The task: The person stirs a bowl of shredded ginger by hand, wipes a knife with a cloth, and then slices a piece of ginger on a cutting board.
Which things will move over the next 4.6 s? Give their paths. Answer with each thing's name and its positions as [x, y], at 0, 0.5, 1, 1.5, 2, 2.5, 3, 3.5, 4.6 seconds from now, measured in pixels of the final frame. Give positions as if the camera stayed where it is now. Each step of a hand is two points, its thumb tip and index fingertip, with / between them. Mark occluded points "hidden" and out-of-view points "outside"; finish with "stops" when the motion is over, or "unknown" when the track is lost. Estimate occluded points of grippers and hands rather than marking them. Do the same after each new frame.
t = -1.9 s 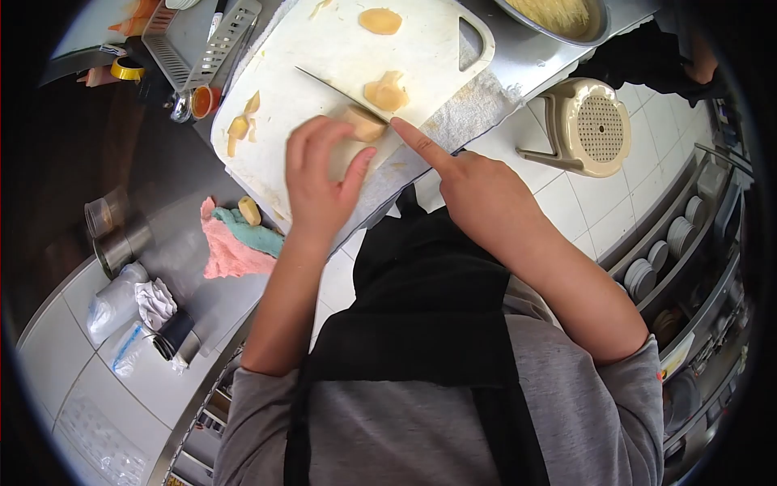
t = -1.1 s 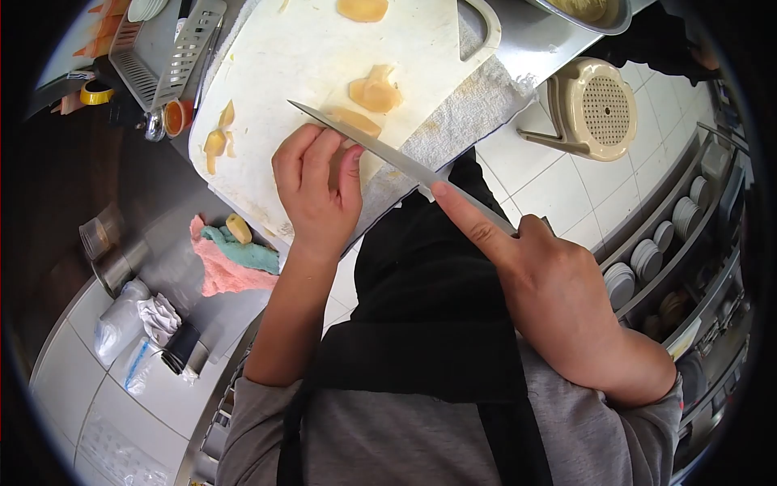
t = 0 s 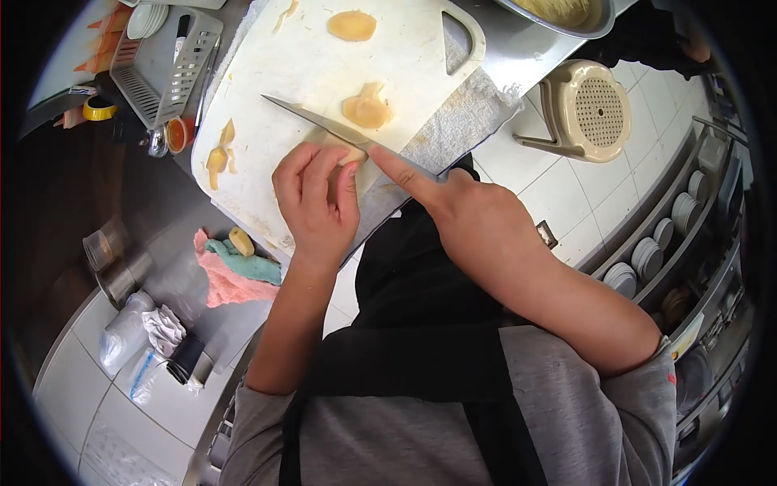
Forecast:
large knife with orange handle: [345, 134] [396, 179] [390, 173] [389, 173] [361, 150] [336, 129] [376, 151] [390, 157] [386, 161]
large peeled ginger chunk: [348, 148] [347, 146] [346, 144] [346, 145] [343, 150] [344, 151] [349, 176] stops
thin ginger slice: hidden [398, 179] [392, 174] [391, 174] [364, 149] [350, 131] [355, 139] stops
left hand: [346, 163]/[338, 150] [343, 166]/[333, 149] [344, 165]/[335, 150] [347, 164]/[337, 152] [352, 164]/[342, 152] [341, 163]/[328, 145] [327, 142]/[335, 128] [341, 151]/[338, 143] [325, 144]/[336, 128]
right hand: [446, 203]/[384, 150] [524, 271]/[447, 211] [522, 268]/[441, 206] [520, 265]/[436, 204] [489, 236]/[406, 179] [458, 203]/[380, 152] [445, 207]/[377, 155] [443, 207]/[381, 157] [441, 201]/[438, 184]

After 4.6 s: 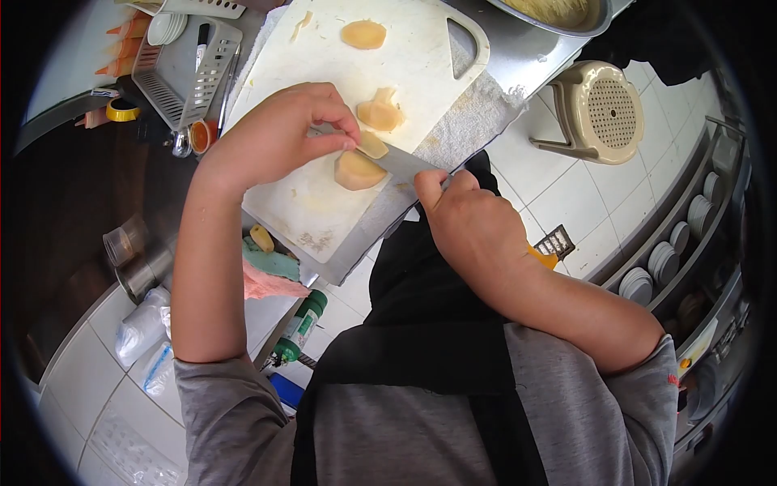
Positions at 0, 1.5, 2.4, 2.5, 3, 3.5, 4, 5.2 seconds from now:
large knife with orange handle: [398, 162] [397, 161] [389, 157] [390, 157] [390, 159] [389, 157] [364, 159] [374, 165]
stack of ginger slices: [380, 113] [378, 123] [375, 122] [375, 120] [377, 121] [383, 118] [369, 121] [408, 74]
left hand: [341, 146]/[351, 131] [325, 127]/[372, 117] [304, 125]/[364, 107] [312, 115]/[371, 92] [359, 106]/[379, 78] [372, 133]/[360, 125] [370, 196]/[344, 176] [389, 63]/[384, 35]
right hand: [451, 200]/[447, 183] [448, 200]/[446, 182] [451, 196]/[446, 181] [450, 196]/[446, 181] [449, 204]/[445, 182] [448, 199]/[446, 183] [441, 207]/[437, 194] [436, 209]/[434, 190]

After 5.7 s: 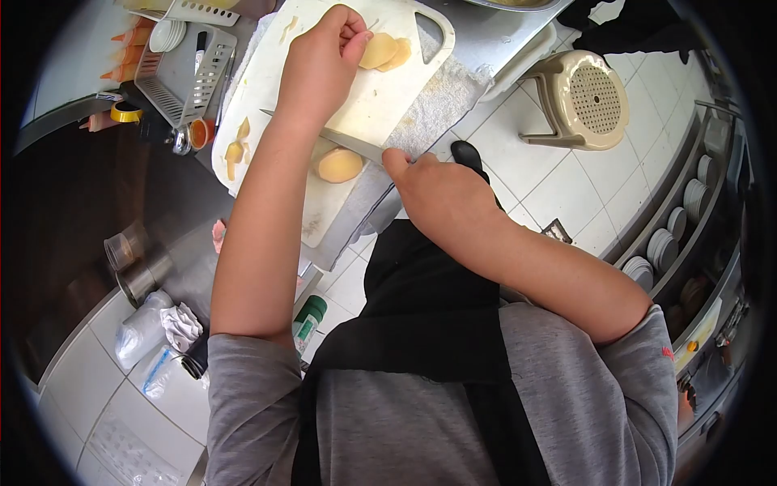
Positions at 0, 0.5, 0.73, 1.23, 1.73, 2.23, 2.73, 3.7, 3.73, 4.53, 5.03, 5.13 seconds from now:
large knife with orange handle: [354, 145] [356, 146] [356, 146] [357, 145] [357, 146] [359, 147] [355, 144] [356, 124] [355, 126] [357, 157] [378, 114] [376, 110]
large peeled ginger chunk: [339, 164] [339, 164] [339, 164] [339, 164] [339, 164] [339, 164] [339, 164] [340, 140] [338, 138] [328, 143] [312, 145] [322, 156]
stack of ginger slices: [385, 51] [394, 51] [394, 54] [395, 54] [395, 53] [395, 61] [370, 77] [364, 78] stops
left hand: [366, 37]/[356, 28] [383, 38]/[382, 32] [379, 44]/[380, 35] [377, 46]/[379, 31] [393, 48]/[377, 32] [394, 78]/[395, 49] [360, 92]/[359, 77] [334, 121]/[305, 125] [325, 117]/[298, 122] [331, 155]/[312, 145] [332, 158]/[308, 126] [334, 171]/[318, 132]
right hand: [419, 180]/[413, 168] [419, 180]/[413, 165] [419, 181]/[412, 165] [420, 183]/[413, 166] [419, 182]/[413, 165] [419, 181]/[414, 167] [419, 184]/[413, 163] [425, 164]/[415, 148] [424, 165]/[414, 149] [451, 203]/[436, 188] [416, 146]/[423, 159] [410, 140]/[419, 159]

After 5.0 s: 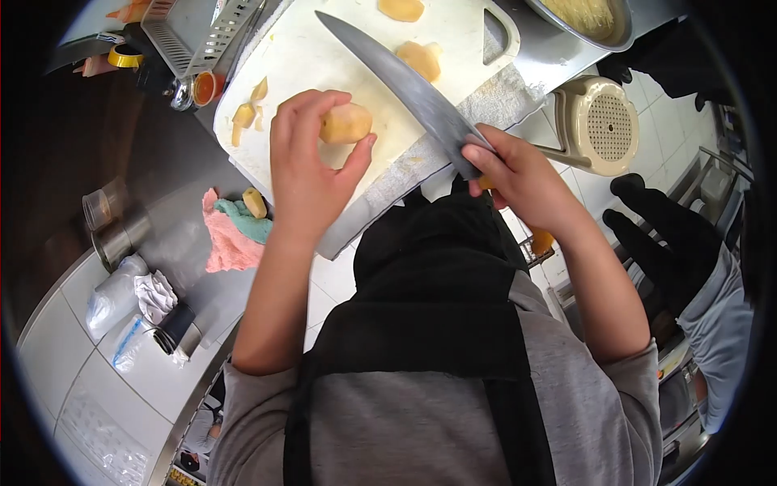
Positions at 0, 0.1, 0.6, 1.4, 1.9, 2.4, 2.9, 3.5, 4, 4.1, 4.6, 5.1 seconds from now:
large knife with orange handle: [427, 106] [425, 100] [474, 117] [456, 152] [391, 159] [399, 161] [399, 159] [390, 147] [393, 149] [393, 153] [381, 142] [379, 140]
large peeled ginger chunk: [345, 123] [352, 137] [347, 134] [352, 145] stops
left hand: [367, 143]/[349, 102] [363, 157]/[356, 111] [289, 207]/[267, 185] [357, 163]/[341, 140] [353, 153]/[347, 130] stops
right hand: [465, 150]/[464, 163] [458, 142]/[458, 162] [491, 164]/[488, 182] [482, 229]/[490, 210] [468, 234]/[441, 187] [479, 239]/[448, 190] [484, 236]/[451, 187] [472, 219]/[439, 173] [481, 223]/[445, 174] [487, 229]/[448, 180] [468, 210]/[431, 164] [468, 210]/[432, 163]

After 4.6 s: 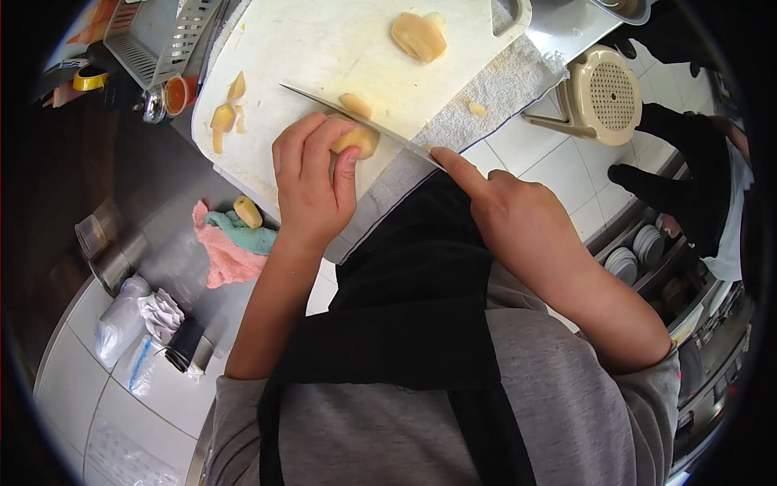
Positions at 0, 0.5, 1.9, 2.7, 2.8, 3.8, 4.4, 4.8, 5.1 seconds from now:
large knife with orange handle: [384, 131] [381, 129] [391, 138] [390, 140] [399, 149] [363, 124] [358, 124] [386, 145] [356, 124]
thin ginger slice: hidden hidden hidden hidden hidden hidden [389, 133] [433, 166] [392, 134]
right hand: [489, 201]/[445, 152] [489, 201]/[445, 151] [503, 212]/[456, 161] [508, 214]/[459, 165] [520, 227]/[471, 175] [470, 188]/[423, 138] [465, 190]/[422, 140] [508, 225]/[463, 173] [462, 184]/[420, 137]

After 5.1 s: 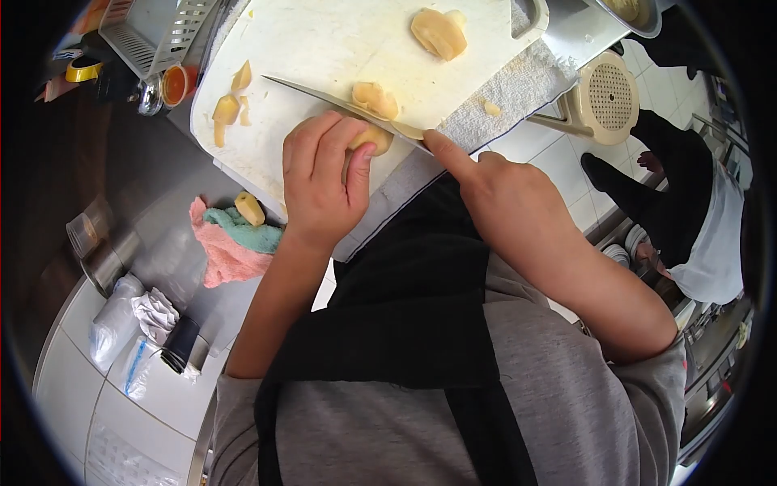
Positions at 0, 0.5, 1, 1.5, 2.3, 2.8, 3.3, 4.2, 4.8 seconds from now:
large knife with orange handle: [371, 119] [381, 122] [390, 127] [419, 147] [396, 134] [395, 143] [410, 152] [365, 120] [443, 155]
left hand: [368, 142]/[359, 123] [349, 127]/[351, 101] [359, 111]/[360, 101] [393, 159]/[407, 140] [368, 80]/[367, 75] [365, 144]/[359, 132] [370, 146]/[360, 134] [366, 143]/[358, 134] [274, 107]/[261, 95]
right hand: [476, 184]/[437, 136] [471, 183]/[439, 138] [471, 184]/[441, 139] [466, 180]/[471, 169] [467, 181]/[469, 169] [489, 201]/[485, 190] [511, 211]/[500, 190] [461, 171]/[455, 158] [536, 226]/[533, 212]

